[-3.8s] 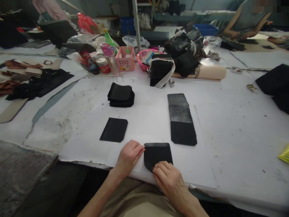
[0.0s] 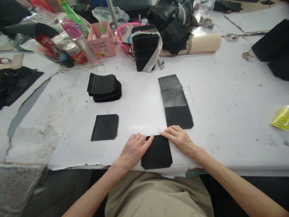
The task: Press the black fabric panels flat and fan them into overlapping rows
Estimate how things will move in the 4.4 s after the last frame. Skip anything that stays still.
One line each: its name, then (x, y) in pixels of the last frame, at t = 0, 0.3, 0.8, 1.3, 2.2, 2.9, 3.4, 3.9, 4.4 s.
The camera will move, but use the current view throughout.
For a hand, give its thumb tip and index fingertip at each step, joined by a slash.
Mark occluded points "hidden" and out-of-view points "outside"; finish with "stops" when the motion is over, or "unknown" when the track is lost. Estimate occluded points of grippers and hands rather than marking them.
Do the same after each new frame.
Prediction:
black fabric panel with clipped corners: (157, 152) (157, 152) (157, 152) (155, 152) (157, 146) (106, 124) (106, 126) (109, 129) (105, 130)
black fabric panel with clipped corners: (179, 117) (179, 117) (179, 117) (179, 117) (179, 117) (179, 117) (178, 115) (181, 114) (195, 113)
left hand: (146, 143)/(153, 136) (145, 143)/(154, 136) (144, 145)/(152, 136) (139, 147)/(144, 140) (147, 143)/(144, 143) (86, 127)/(88, 128) (90, 129)/(91, 126) (105, 132)/(105, 126) (174, 132)/(175, 122)

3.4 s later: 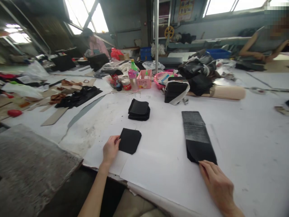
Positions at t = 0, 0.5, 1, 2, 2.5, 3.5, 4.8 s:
black fabric panel with clipped corners: (201, 152) (205, 152) (221, 155) (176, 185) (177, 185) stops
left hand: (120, 139)/(121, 137) (133, 146)/(133, 141) (195, 170)/(196, 158) (162, 171)/(161, 174) (170, 164)/(170, 165) (169, 170)/(171, 168) (166, 169)/(169, 167)
right hand: (203, 167)/(201, 163) (213, 167)/(211, 165) (236, 168)/(231, 167) (182, 169)/(180, 166) (180, 165)/(179, 167) (182, 171)/(176, 168) (184, 172)/(178, 168)

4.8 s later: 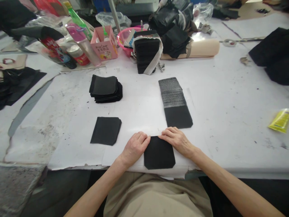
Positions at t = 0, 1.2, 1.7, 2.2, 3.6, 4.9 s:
black fabric panel with clipped corners: (159, 153) (160, 153) (160, 152) (160, 152) (157, 153) (109, 130)
left hand: (147, 142)/(150, 139) (145, 144)/(149, 139) (151, 142)/(157, 136) (154, 142)/(162, 136) (145, 154)/(149, 149) (92, 129)/(95, 127)
right hand: (164, 139)/(159, 137) (173, 138)/(167, 137) (170, 139)/(167, 136) (172, 136)/(168, 136) (163, 136)/(164, 136) (181, 129)/(178, 122)

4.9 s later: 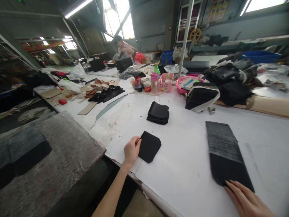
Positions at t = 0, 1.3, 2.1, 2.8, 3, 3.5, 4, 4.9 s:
black fabric panel with clipped corners: (230, 172) hidden (197, 206) (197, 208) (198, 209) (200, 209) (200, 211) (202, 211)
left hand: (140, 139)/(141, 139) (217, 197)/(221, 185) (181, 188)/(181, 189) (188, 181)/(187, 182) (187, 184)/(187, 184) (185, 185)/(189, 184) (186, 185)/(190, 184) (183, 186)/(189, 184)

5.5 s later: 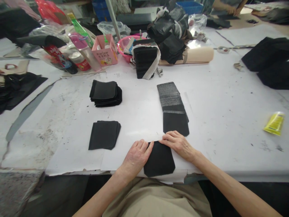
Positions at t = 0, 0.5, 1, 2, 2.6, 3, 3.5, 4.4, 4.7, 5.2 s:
black fabric panel with clipped corners: (159, 159) (159, 158) (159, 158) (166, 153) (109, 133) (106, 135) stops
black fabric panel with clipped corners: (176, 123) (176, 123) (176, 123) (176, 123) (172, 124) (155, 141) (155, 158) stops
left hand: (146, 149)/(153, 143) (142, 152)/(148, 146) (142, 153)/(147, 147) (157, 147)/(154, 144) (93, 134)/(93, 133) (131, 140)/(134, 137) (145, 148)/(148, 147) (148, 145)/(149, 146) (148, 146)/(151, 142) (149, 146)/(152, 142)
right hand: (165, 143)/(160, 142) (170, 143)/(163, 142) (171, 143)/(162, 140) (175, 136)/(174, 132) (177, 137)/(176, 132) (161, 155)/(157, 157) (160, 140)/(159, 139) (161, 142)/(156, 143) (160, 144)/(155, 143) (160, 145)/(154, 141)

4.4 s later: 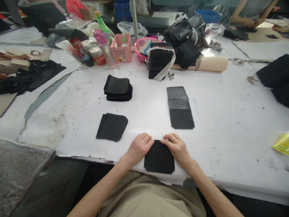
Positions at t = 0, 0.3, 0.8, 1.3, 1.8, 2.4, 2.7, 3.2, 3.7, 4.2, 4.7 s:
left hand: (152, 143)/(153, 144) (153, 144)/(156, 141) (153, 144)/(156, 141) (152, 145)/(155, 142) (149, 145)/(153, 142) (149, 145)/(156, 141) (151, 146)/(159, 140) (147, 147)/(154, 142) (142, 145)/(145, 141) (149, 146)/(152, 145) (157, 152)/(162, 145)
right hand: (166, 143)/(160, 143) (165, 144)/(160, 143) (164, 145)/(159, 141) (167, 145)/(162, 142) (170, 144)/(164, 142) (173, 145)/(167, 142) (174, 145)/(168, 143) (181, 144)/(175, 143) (165, 145)/(163, 142) (164, 145)/(166, 142) (171, 144)/(168, 144)

